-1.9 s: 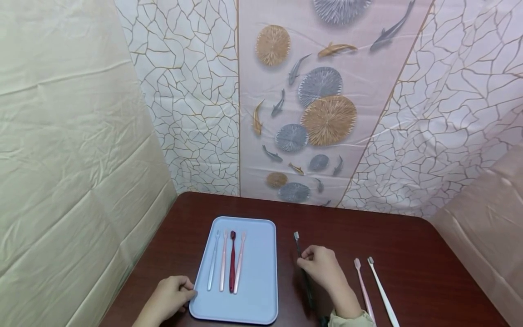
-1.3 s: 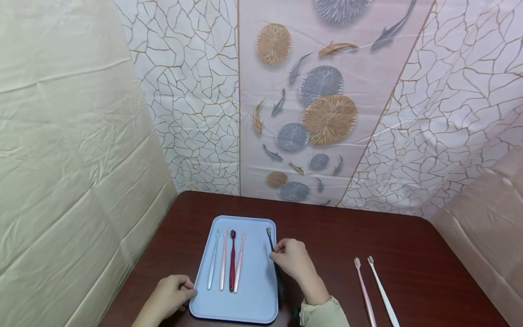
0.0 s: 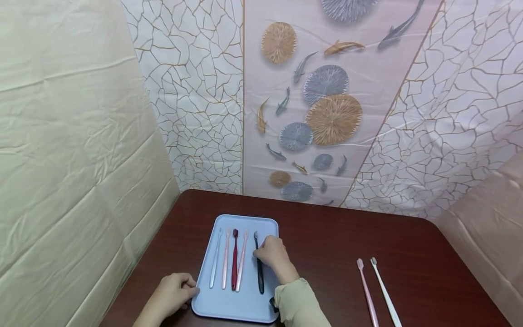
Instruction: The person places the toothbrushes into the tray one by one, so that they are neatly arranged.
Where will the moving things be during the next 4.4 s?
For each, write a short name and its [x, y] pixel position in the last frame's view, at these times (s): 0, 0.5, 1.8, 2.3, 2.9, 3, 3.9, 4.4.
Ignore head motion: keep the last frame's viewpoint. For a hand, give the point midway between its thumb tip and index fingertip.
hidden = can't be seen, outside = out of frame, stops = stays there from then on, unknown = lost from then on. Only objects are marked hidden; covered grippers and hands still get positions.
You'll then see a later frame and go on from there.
right hand: [264, 254] [262, 253] [289, 243] [346, 258] [364, 270] [366, 274] [368, 287] [365, 284]

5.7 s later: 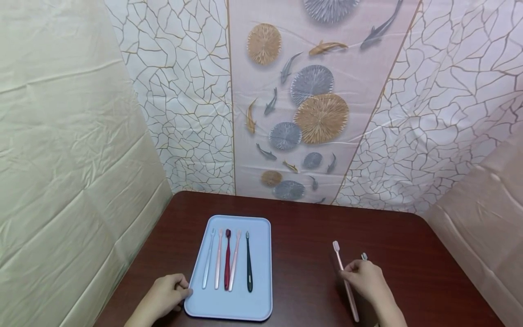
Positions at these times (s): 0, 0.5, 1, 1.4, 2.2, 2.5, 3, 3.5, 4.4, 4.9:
pink toothbrush: [346, 281] [343, 281] [342, 280] [337, 279] [299, 265] [285, 258] [262, 261] [257, 263] [250, 265] [251, 265]
right hand: [347, 271] [345, 271] [343, 271] [339, 270] [302, 256] [287, 250] [267, 251] [264, 256] [257, 254] [264, 254]

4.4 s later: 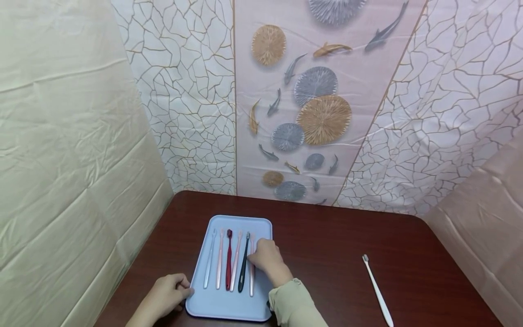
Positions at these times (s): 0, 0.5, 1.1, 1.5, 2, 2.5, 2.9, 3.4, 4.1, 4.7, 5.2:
white toothbrush: [378, 291] [378, 291] [378, 291] [377, 289] [376, 287] [373, 288] [372, 291] [359, 289] [344, 281] [323, 270] [303, 267]
right hand: [258, 255] [266, 254] [311, 248] [354, 258] [369, 277] [374, 287] [372, 288] [359, 284] [346, 278] [326, 267] [307, 264]

